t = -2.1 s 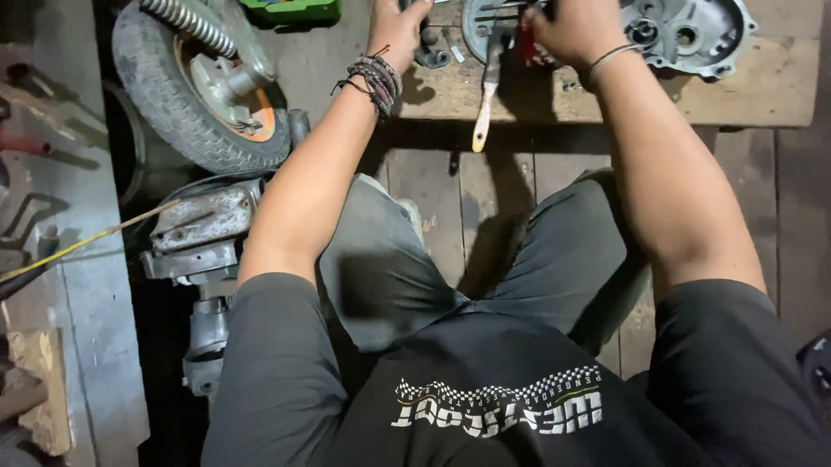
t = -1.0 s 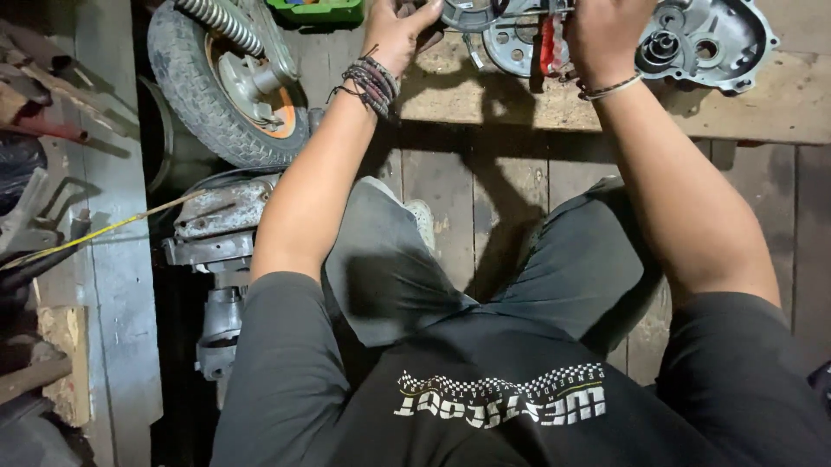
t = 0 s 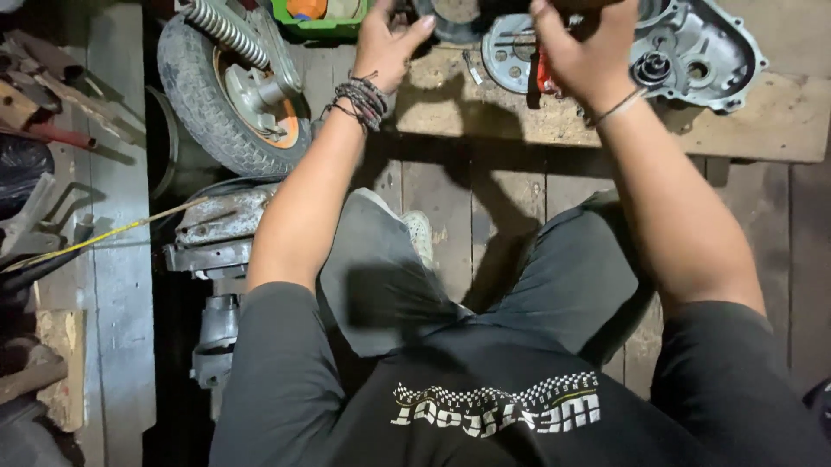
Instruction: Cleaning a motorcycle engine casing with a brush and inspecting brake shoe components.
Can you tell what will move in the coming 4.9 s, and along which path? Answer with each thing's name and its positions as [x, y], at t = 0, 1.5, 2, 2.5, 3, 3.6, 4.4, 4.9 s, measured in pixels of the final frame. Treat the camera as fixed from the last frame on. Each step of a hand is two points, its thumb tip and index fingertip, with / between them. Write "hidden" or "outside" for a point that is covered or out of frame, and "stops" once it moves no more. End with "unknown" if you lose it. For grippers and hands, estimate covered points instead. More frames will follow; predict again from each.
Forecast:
paintbrush with yellow wooden handle: [545, 5] outside outside outside [471, 51] outside outside [518, 5]
curved grey brake shoe: [452, 29] [424, 8] [431, 16] [442, 21] outside [439, 40] [432, 23] [445, 33]
left hand: [428, 24]/outside [418, 12]/outside [413, 8]/outside [427, 12]/[430, 2] outside [402, 1]/outside outside outside
right hand: outside/[538, 4] [548, 5]/outside outside [490, 18]/[487, 6] [469, 32]/[466, 15] outside outside outside

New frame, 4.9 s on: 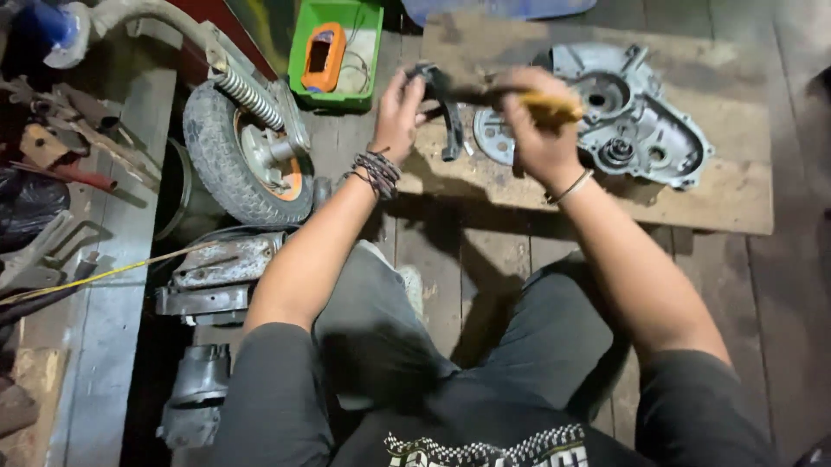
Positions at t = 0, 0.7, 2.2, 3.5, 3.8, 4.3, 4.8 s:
paintbrush with yellow wooden handle: [513, 99] [518, 98] [521, 109] [511, 100] [479, 113] [467, 118] [475, 135]
curved grey brake shoe: [449, 113] [436, 90] [427, 98] [469, 92] [463, 113] [453, 120] [445, 144]
left hand: [419, 82]/[425, 67] [387, 66]/[388, 49] [384, 70]/[390, 48] [447, 110]/[423, 64] [473, 130]/[462, 96] [468, 126]/[456, 109] [440, 136]/[440, 134]
right hand: [501, 93]/[493, 88] [503, 106]/[497, 87] [517, 107]/[512, 98] [515, 118]/[517, 118] [488, 128]/[497, 120] [475, 137]/[489, 129] [483, 143]/[483, 124]

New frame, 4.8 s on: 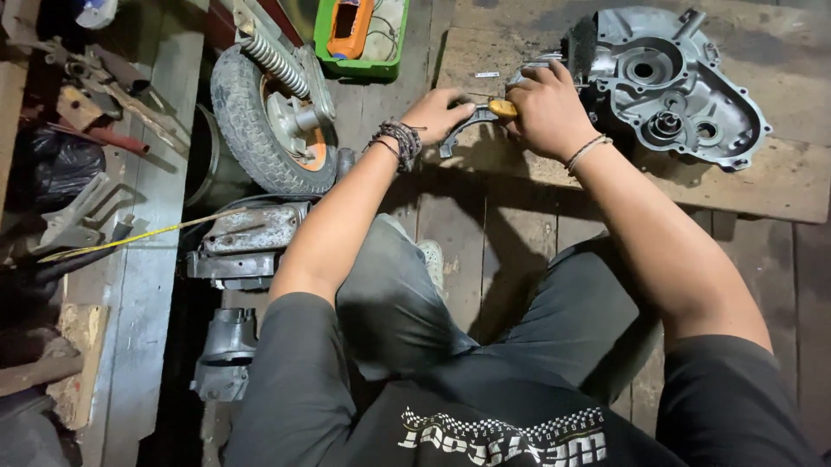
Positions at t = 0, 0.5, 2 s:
paintbrush with yellow wooden handle: [505, 109] [507, 119] [589, 53]
curved grey brake shoe: [473, 117] [469, 138] [445, 42]
left hand: [469, 108]/[468, 106] [471, 123]/[476, 121] [438, 52]/[432, 29]
right hand: [513, 117]/[515, 97] [516, 105]/[518, 93] [567, 36]/[569, 35]

